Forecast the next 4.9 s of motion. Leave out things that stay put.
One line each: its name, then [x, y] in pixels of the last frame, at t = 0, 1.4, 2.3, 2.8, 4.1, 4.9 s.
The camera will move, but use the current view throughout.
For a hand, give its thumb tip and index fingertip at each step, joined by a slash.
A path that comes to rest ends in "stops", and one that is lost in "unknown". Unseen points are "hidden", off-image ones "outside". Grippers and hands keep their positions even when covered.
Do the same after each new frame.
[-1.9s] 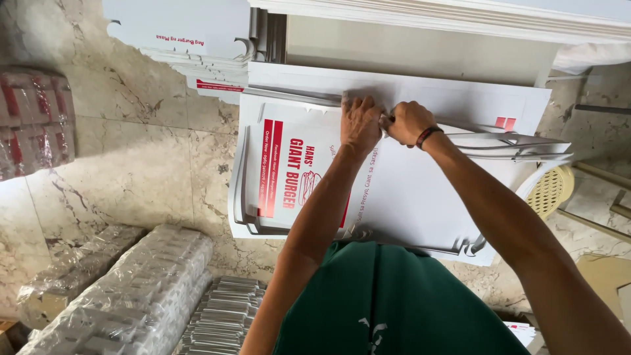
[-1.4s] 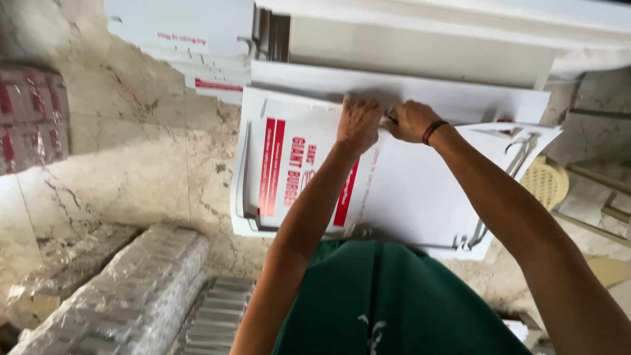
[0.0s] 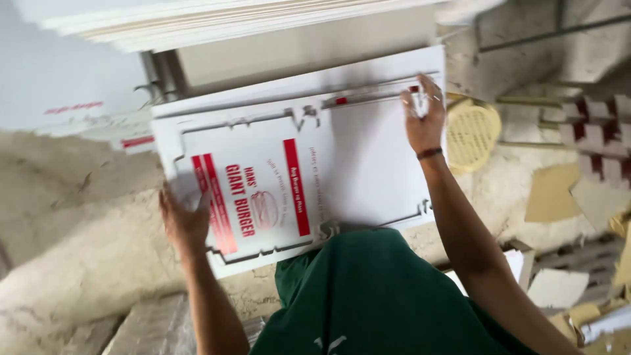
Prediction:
white cardboard offcut frame: [308, 177] [303, 152] [310, 149] [309, 155] [308, 161] [336, 164]
left hand: [208, 188]/[163, 184] [232, 276]/[233, 264] [205, 218]/[186, 211] [206, 223]/[190, 219] [206, 225]/[198, 224] [203, 227]/[199, 223]
right hand: [406, 96]/[419, 82] [430, 210]/[428, 199] [428, 162]/[434, 161] [439, 163]/[436, 160] [437, 157]/[441, 163] [437, 154]/[439, 155]

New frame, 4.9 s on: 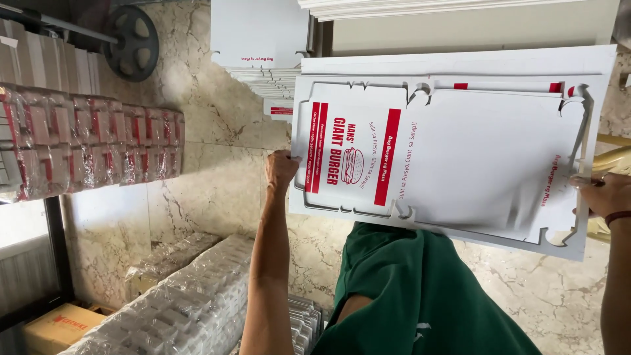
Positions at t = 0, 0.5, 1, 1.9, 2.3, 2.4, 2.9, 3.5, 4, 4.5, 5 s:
white cardboard offcut frame: [439, 161] [438, 157] [438, 136] outside outside outside outside outside outside stops
die-cut burger box blanks: [434, 160] [434, 160] [434, 160] [434, 160] [434, 160] [434, 160] [434, 160] [434, 160] [414, 164] [399, 202] [324, 207]
left hand: [300, 159]/[299, 156] [295, 153]/[293, 153] [275, 132]/[271, 124] outside outside outside outside outside [313, 158]/[304, 150] [287, 178]/[283, 167] [221, 196]/[223, 188]
right hand: [573, 178]/[578, 182] [590, 172]/[597, 185] outside unknown

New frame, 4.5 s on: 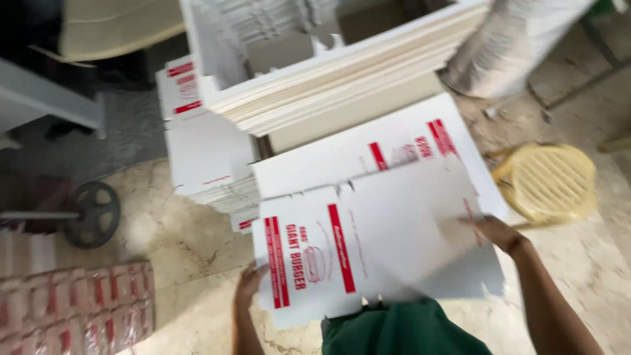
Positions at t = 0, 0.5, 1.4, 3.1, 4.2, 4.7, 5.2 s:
die-cut burger box blanks: [375, 245] [317, 276] [171, 138] [213, 140] stops
bunch of printed burger box sheets: [355, 153] [355, 153] [355, 153] [359, 179] [364, 178] [403, 169] [389, 162]
left hand: [269, 262]/[262, 256] [207, 312]/[207, 304] [63, 89]/[64, 71] [278, 220]/[266, 203] [412, 116]/[408, 100] [412, 113]/[406, 106] [299, 214]/[270, 213]
right hand: [464, 217]/[458, 217] [379, 265]/[386, 259] [207, 201]/[210, 205] outside [475, 237]/[475, 244] [475, 195]/[470, 212] [491, 201]/[495, 196]

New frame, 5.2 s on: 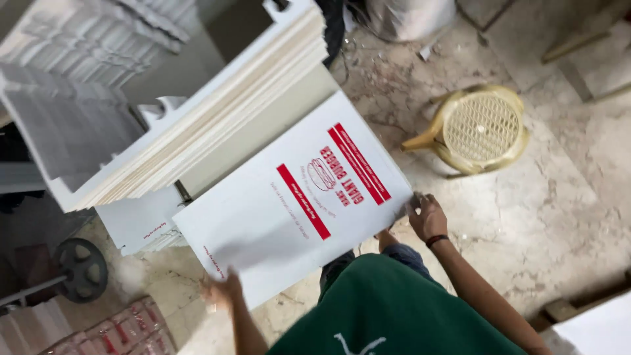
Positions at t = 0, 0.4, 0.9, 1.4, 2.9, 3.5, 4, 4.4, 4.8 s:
bunch of printed burger box sheets: [294, 197] [264, 216] [262, 220] [263, 221] [272, 246] [282, 231] [290, 223] [296, 214] [293, 214]
left hand: [230, 264]/[202, 271] [223, 289]/[219, 287] [229, 289]/[223, 285] [231, 290]/[224, 283] [222, 316]/[219, 303] [366, 225]/[336, 195] [396, 204]/[348, 176] [394, 205]/[346, 174] [394, 194]/[350, 169]
right hand: [407, 204]/[414, 194] [409, 195]/[416, 190] [412, 196]/[423, 189] [390, 196]/[402, 190] [400, 241]/[411, 237] [418, 220]/[411, 215] [411, 228]/[414, 247] [409, 227]/[416, 249] [416, 213]/[420, 226]

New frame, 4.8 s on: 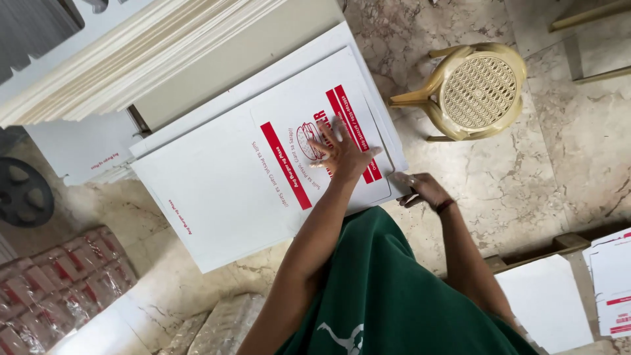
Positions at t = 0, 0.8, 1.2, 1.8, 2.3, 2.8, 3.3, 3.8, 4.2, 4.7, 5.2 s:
bunch of printed burger box sheets: [268, 163] [267, 162] [268, 164] [265, 157] [274, 163] [280, 162] [274, 164] [274, 166] [277, 171] [278, 179] [279, 190]
left hand: [379, 151]/[336, 117] [377, 156]/[344, 115] [377, 154]/[346, 115] [378, 178]/[364, 141] [384, 200]/[381, 186] [373, 196]/[372, 184] [360, 198]/[361, 192] [316, 216]/[320, 209] [349, 212]/[353, 208] [351, 252]/[346, 214] [277, 266]/[272, 274]
right hand: [398, 174]/[399, 187] [391, 174]/[407, 190] [386, 168]/[403, 188] [395, 165]/[394, 185] [405, 155]/[396, 186] [401, 170]/[399, 194] [398, 181]/[395, 191] [386, 187]/[390, 187] [397, 185]/[400, 183] [380, 147]/[367, 161] [372, 242]/[369, 234]

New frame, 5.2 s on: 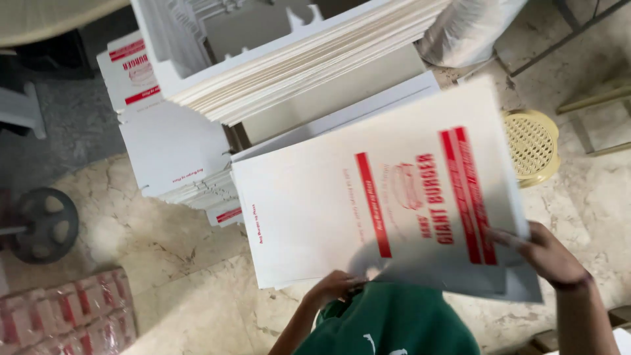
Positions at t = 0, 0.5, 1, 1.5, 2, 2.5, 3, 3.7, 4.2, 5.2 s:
bunch of printed burger box sheets: [380, 197] [372, 245] [346, 255] [315, 276] [300, 251] [391, 205] [358, 182] [358, 181] [355, 170] [380, 206]
stack of printed burger box sheets: [350, 113] [350, 113] [350, 113] [350, 113] [350, 113] [350, 113] [350, 113] [350, 113] [350, 113] [378, 208]
left hand: [366, 281]/[358, 293] [336, 316]/[339, 311] [311, 290]/[308, 283] [278, 309]/[269, 296] [240, 329]/[234, 284] [327, 171]/[331, 135] [335, 142]/[336, 124] [341, 132]/[336, 124] [338, 123]/[340, 106] [305, 228]/[294, 219]
right hand: [492, 236]/[482, 233] [475, 308]/[469, 294] outside/[411, 354] [379, 276]/[388, 262] [365, 294]/[348, 297] [404, 260]/[398, 253] [391, 222]/[393, 236] [379, 237]/[377, 245] [384, 226]/[383, 240] [405, 270]/[407, 267]

